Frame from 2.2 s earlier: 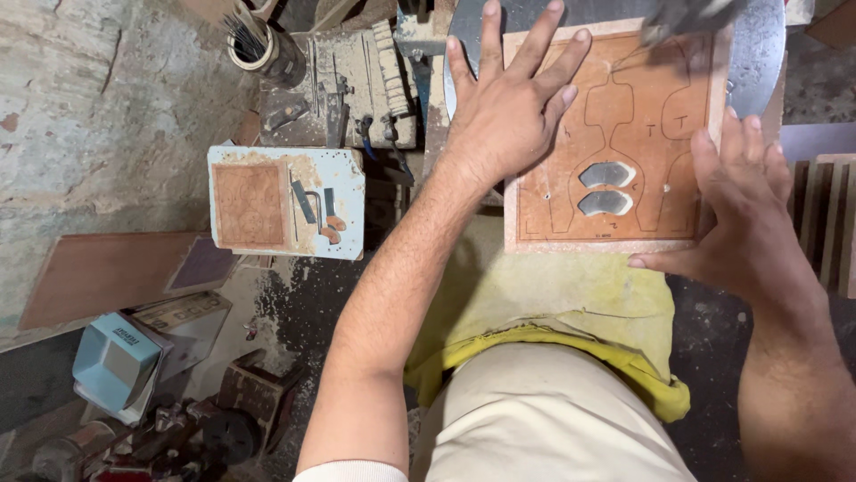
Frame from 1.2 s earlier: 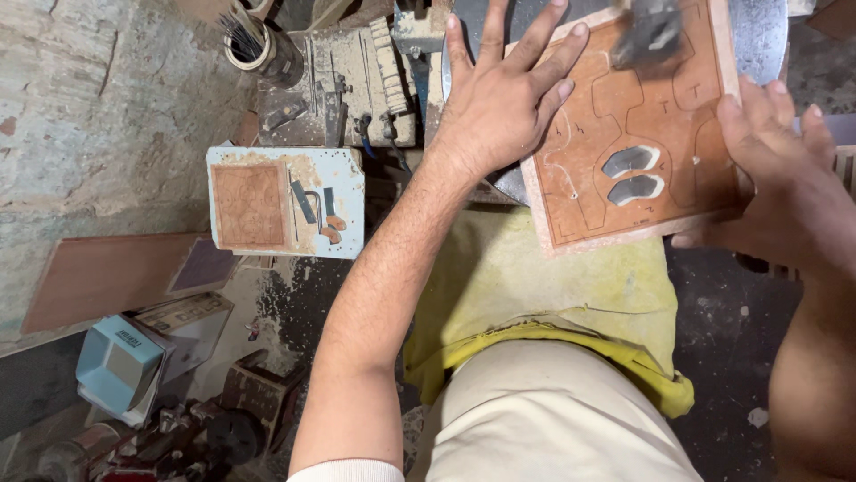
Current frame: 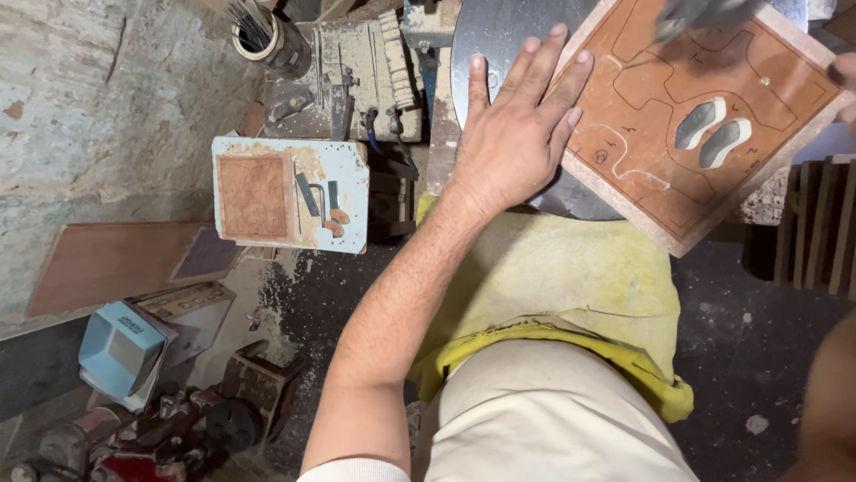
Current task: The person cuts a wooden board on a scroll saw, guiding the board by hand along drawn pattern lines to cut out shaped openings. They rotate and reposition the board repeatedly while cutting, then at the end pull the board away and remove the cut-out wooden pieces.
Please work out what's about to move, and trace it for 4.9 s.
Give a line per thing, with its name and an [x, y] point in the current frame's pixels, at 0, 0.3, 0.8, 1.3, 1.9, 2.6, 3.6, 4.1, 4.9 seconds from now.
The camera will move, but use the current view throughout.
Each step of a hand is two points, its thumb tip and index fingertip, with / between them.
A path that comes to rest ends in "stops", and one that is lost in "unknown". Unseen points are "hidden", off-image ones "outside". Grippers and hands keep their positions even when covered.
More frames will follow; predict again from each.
wooden board with drawn pattern: [666, 102] [681, 95] [687, 77] [695, 60] [695, 58] [685, 80] [670, 97] [657, 108] [649, 111]
left hand: [572, 115]/[584, 56] [577, 122]/[583, 57] [595, 128]/[583, 60] [611, 128]/[585, 66] [606, 116]/[586, 54] [594, 94]/[597, 30] [588, 66]/[616, 9] [595, 53]/[631, 5] [584, 160]/[555, 100]
right hand: [786, 138]/[805, 74] [751, 107]/[765, 59] [742, 55]/[745, 10] [743, 19]/[729, 21] [747, 16]/outside [764, 85]/[778, 32] [726, 147]/[756, 97] [728, 156]/[746, 124] [667, 52]/[662, 24]

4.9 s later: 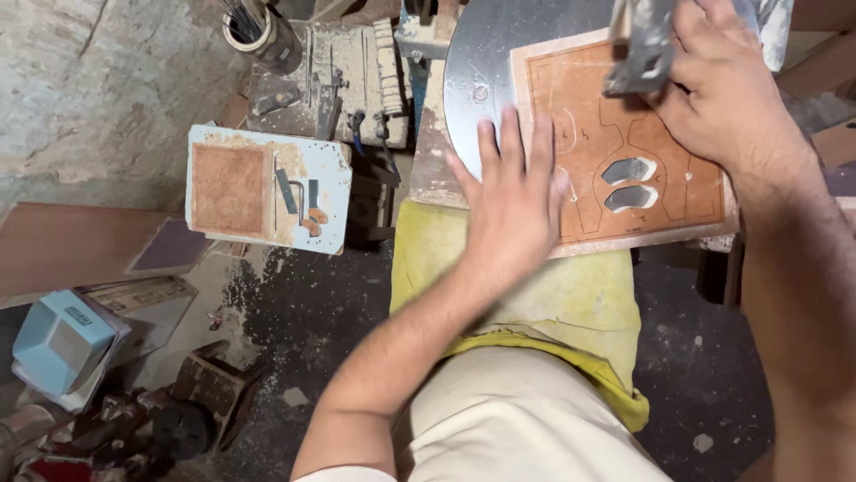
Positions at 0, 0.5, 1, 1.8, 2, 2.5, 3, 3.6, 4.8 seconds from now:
wooden board with drawn pattern: [623, 137] [622, 134] [623, 130] [626, 126] [627, 136] [629, 126] [630, 120] [628, 119] [622, 112]
left hand: [562, 178]/[539, 118] [553, 204]/[540, 149] [547, 193]/[539, 139] [553, 195]/[541, 140] [560, 211]/[543, 155] [564, 200]/[546, 144] [558, 189]/[545, 132] [552, 179]/[543, 122] [532, 150]/[537, 95]
right hand: [642, 84]/[638, 58] [659, 77]/[639, 66] [661, 74]/[650, 69] [664, 73]/[640, 82] [659, 81]/[644, 65] [666, 67]/[657, 48] [676, 64]/[652, 62] [673, 58]/[662, 51] [691, 83]/[681, 58]

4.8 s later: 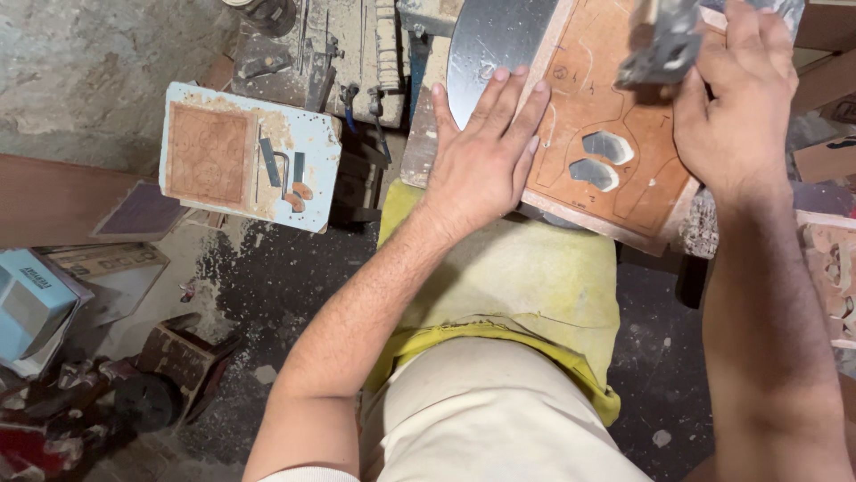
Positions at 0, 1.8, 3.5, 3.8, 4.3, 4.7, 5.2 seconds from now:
wooden board with drawn pattern: [625, 110] [594, 116] [588, 115] [587, 116] [592, 112] [599, 112] [604, 105]
right hand: [695, 85]/[689, 60] [603, 219]/[688, 153] [599, 216]/[679, 156] [623, 209]/[684, 128] [654, 191]/[704, 88] [679, 166]/[697, 76] [695, 146]/[717, 91]

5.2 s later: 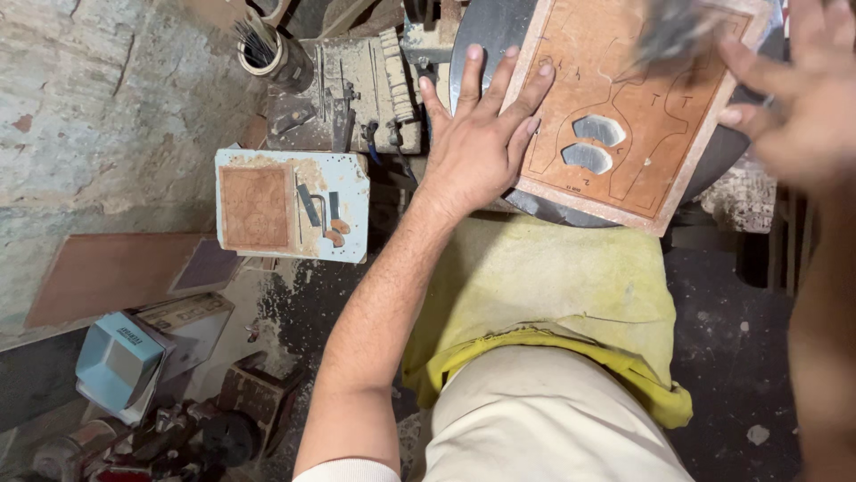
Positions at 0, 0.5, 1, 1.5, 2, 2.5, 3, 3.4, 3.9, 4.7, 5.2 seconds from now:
wooden board with drawn pattern: [615, 96] [616, 93] [619, 90] [617, 84] [615, 82] [612, 80] [613, 79] [613, 76] [614, 76] [617, 70] [615, 81]
left hand: [532, 121]/[551, 72] [531, 119]/[549, 68] [535, 115]/[550, 62] [538, 115]/[550, 62] [539, 125]/[547, 74] [539, 148]/[552, 95] [556, 183]/[560, 108] [574, 198]/[565, 118] [593, 200]/[573, 119] [608, 204]/[581, 120] [539, 191]/[564, 104]
right hand: [723, 119]/[736, 60] [613, 236]/[690, 146] [618, 229]/[697, 137] [624, 221]/[700, 128] [642, 213]/[709, 118] [686, 195]/[728, 83] [713, 165]/[735, 54] [712, 119]/[727, 44] [710, 73]/[709, 66] [728, 54]/[720, 54] [679, 116]/[726, 59]

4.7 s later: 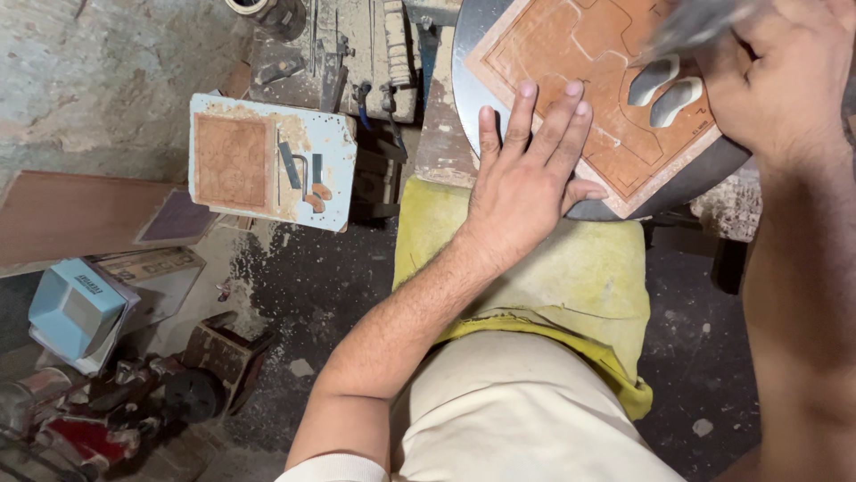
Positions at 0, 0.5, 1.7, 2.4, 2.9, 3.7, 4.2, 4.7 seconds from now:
wooden board with drawn pattern: [627, 58] [624, 69] [628, 58] [628, 59] [628, 53] [632, 41] [631, 36] [637, 32]
left hand: [599, 197]/[583, 107] [531, 177]/[568, 88] [593, 196]/[586, 109] [604, 202]/[590, 117] [602, 194]/[590, 111] [602, 178]/[593, 94] [605, 172]/[596, 85] [592, 170]/[597, 77]
right hand: [740, 54]/[732, 54] [683, 114]/[740, 59] [730, 62]/[724, 56] [728, 57]/[724, 45] [721, 50]/[719, 40] [724, 38]/[719, 35] [736, 32]/[722, 29] [752, 38]/[743, 29]

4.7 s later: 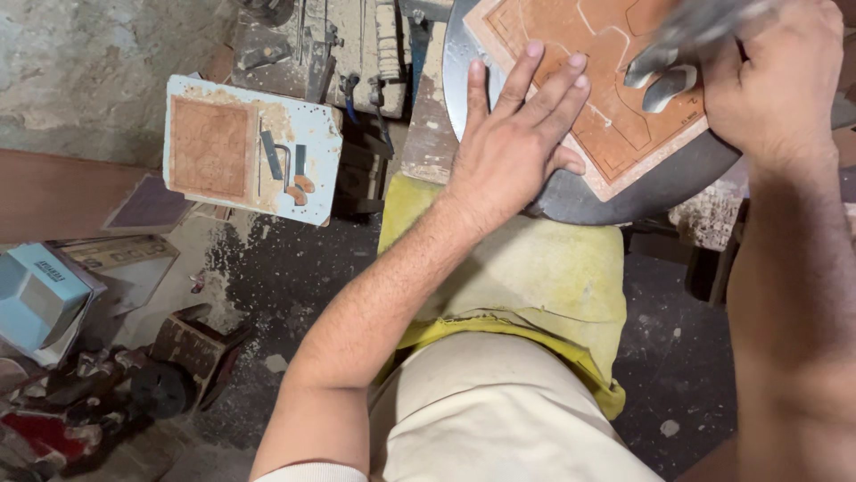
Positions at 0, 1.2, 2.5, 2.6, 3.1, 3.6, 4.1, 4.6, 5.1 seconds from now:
wooden board with drawn pattern: [626, 40] [638, 31] [660, 37] [660, 35] [668, 32] [670, 38] [672, 42] stops
left hand: [577, 174]/[585, 82] [599, 187]/[546, 85] [557, 113]/[554, 42] [556, 111]/[555, 40] [552, 94]/[563, 21] [552, 79]/[575, 5] [559, 70]/[582, 2] [563, 63]/outside [567, 58]/outside
right hand: [733, 53]/[726, 44] [718, 65]/[739, 4] [701, 95]/[768, 32] [692, 101]/[767, 37] [638, 160]/[762, 57] [620, 163]/[753, 76] [618, 163]/[754, 83] [610, 161]/[747, 94] [604, 162]/[742, 100]

